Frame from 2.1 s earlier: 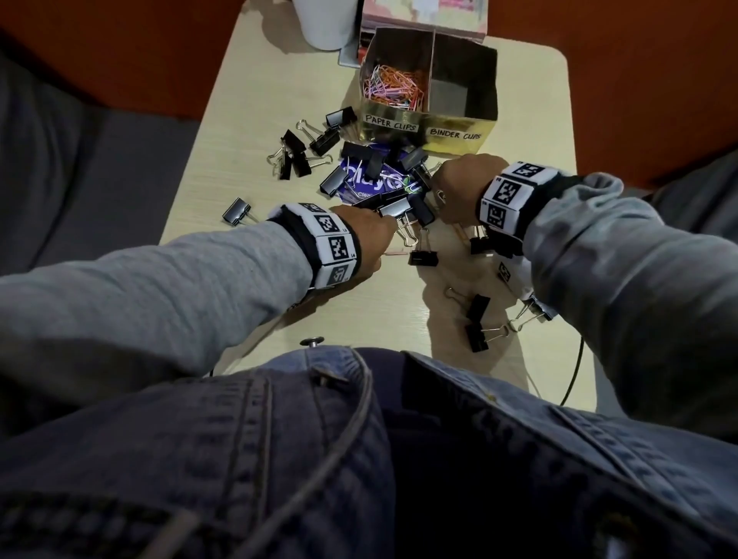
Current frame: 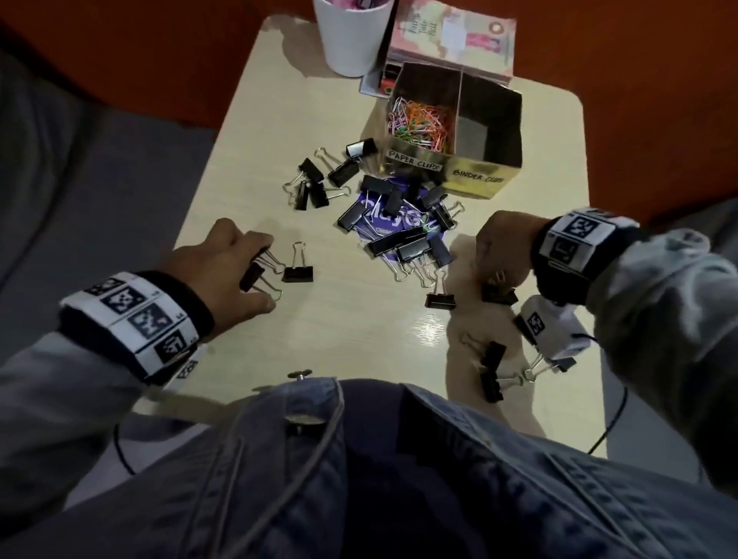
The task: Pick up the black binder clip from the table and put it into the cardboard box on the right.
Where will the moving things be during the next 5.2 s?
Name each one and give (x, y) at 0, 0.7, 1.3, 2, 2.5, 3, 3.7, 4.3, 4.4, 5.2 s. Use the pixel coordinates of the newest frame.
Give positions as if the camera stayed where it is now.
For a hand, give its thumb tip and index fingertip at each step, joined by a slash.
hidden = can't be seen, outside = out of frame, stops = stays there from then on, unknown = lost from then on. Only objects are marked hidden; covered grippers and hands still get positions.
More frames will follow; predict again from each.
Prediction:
black binder clip: (254, 274) (312, 283) (321, 283) (326, 278) (327, 276) hidden hidden hidden hidden hidden
black binder clip: (297, 273) (347, 295) (361, 294) (361, 294) (361, 294) (361, 294) (403, 288) hidden hidden hidden
left hand: (279, 299)/(270, 235) (323, 306)/(331, 258) (324, 306)/(336, 259) (327, 305)/(341, 257) (327, 306)/(342, 257) (336, 287)/(358, 259) (408, 307)/(408, 205) (405, 255)/(410, 229) (397, 248)/(405, 226) (413, 108)/(401, 63)
right hand: (479, 281)/(484, 269) (463, 277)/(472, 270) (459, 279)/(473, 276) (523, 209)/(520, 214) (448, 215)/(465, 224) (425, 80)/(427, 78) (441, 266)/(422, 211) (430, 260)/(440, 228) (430, 267)/(441, 234) (434, 242)/(432, 217)

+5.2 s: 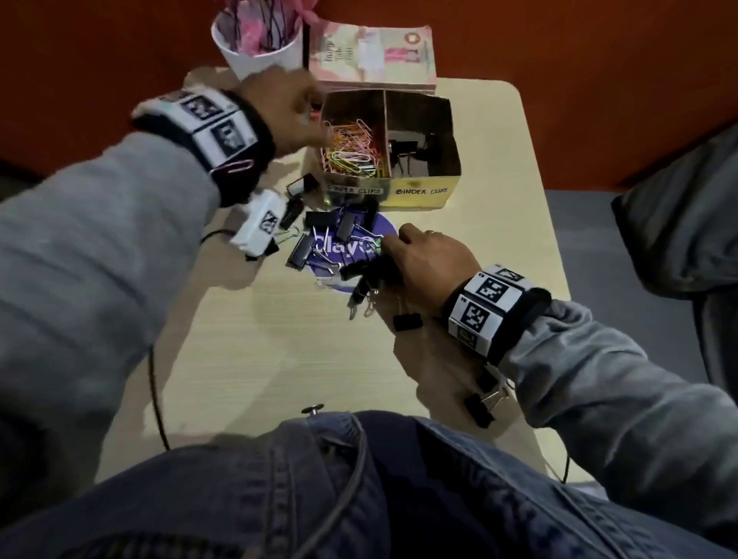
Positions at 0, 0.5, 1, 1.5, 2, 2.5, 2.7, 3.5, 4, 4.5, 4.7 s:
left hand: (336, 142)/(317, 99) (322, 284)/(329, 236) (345, 291)/(345, 248) (351, 306)/(343, 262) (362, 305)/(367, 270) (429, 177)/(435, 150) (433, 157)/(441, 128) (325, 267)/(311, 181) (330, 318)/(347, 231) (353, 264)/(357, 247) (383, 205)/(388, 196)
right hand: (391, 266)/(385, 241) (403, 251)/(398, 248) (415, 132)/(408, 121) (420, 260)/(421, 249) (424, 273)/(440, 276) (421, 278)/(431, 272) (420, 275)/(429, 266) (345, 132)/(351, 130) (371, 281)/(368, 243) (395, 287)/(389, 261) (400, 282)/(390, 266)

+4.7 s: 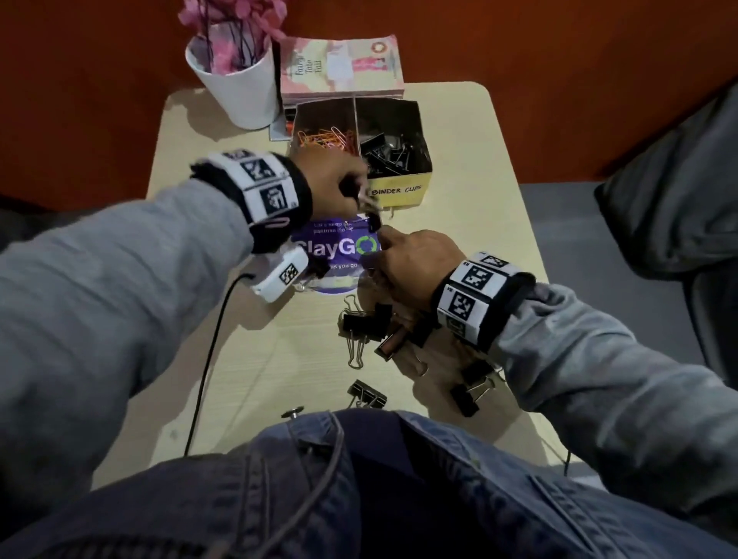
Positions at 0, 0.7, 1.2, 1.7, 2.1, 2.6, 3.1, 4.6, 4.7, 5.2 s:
left hand: (356, 205)/(360, 197) (332, 298)/(321, 246) (358, 403)/(365, 277) (384, 331)/(371, 264) (366, 285)/(360, 254) (396, 143)/(390, 114) (348, 124)/(359, 93) (370, 273)/(368, 221) (370, 273)/(368, 220) (372, 260)/(377, 223)
right hand: (378, 279)/(369, 265) (391, 123)/(386, 119) (486, 417)/(504, 310) (402, 316)/(414, 262) (381, 288)/(393, 251) (396, 272)/(399, 260) (402, 171)/(399, 157) (381, 259)/(390, 231) (379, 264)/(391, 229) (400, 226)/(405, 206)

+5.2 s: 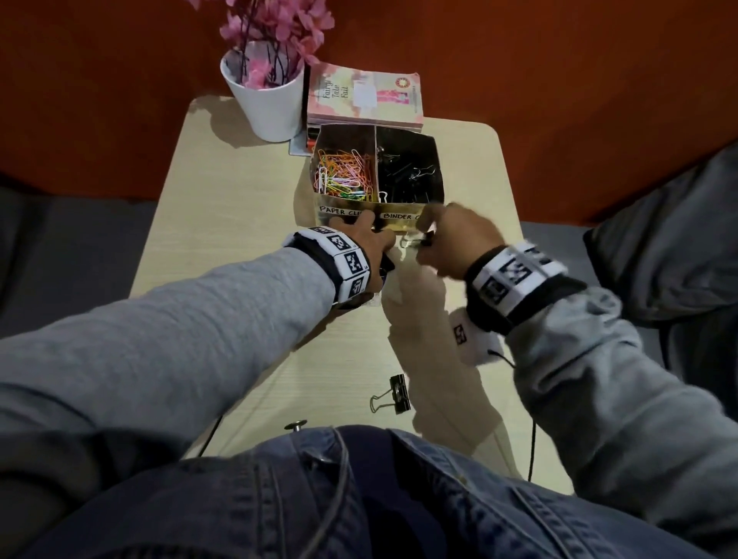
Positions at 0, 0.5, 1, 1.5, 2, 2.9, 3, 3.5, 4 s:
black binder clip: (399, 393) (399, 393) (399, 393) (399, 393) (399, 393) (399, 393) (399, 393) (402, 403) (382, 357)
left hand: (380, 281)/(387, 245) (369, 290)/(368, 271) (362, 291)/(362, 272) (367, 286)/(371, 273) (360, 290)/(377, 270) (416, 147)/(424, 120) (401, 142)/(407, 119) (383, 414)/(420, 383) (378, 360)/(379, 346)
right hand: (411, 251)/(417, 233) (427, 177)/(435, 178) (400, 269)/(398, 256) (406, 289)/(403, 263) (427, 195)/(421, 170) (378, 236)/(374, 228) (375, 239)/(375, 232) (412, 194)/(407, 169) (452, 249)/(457, 208)

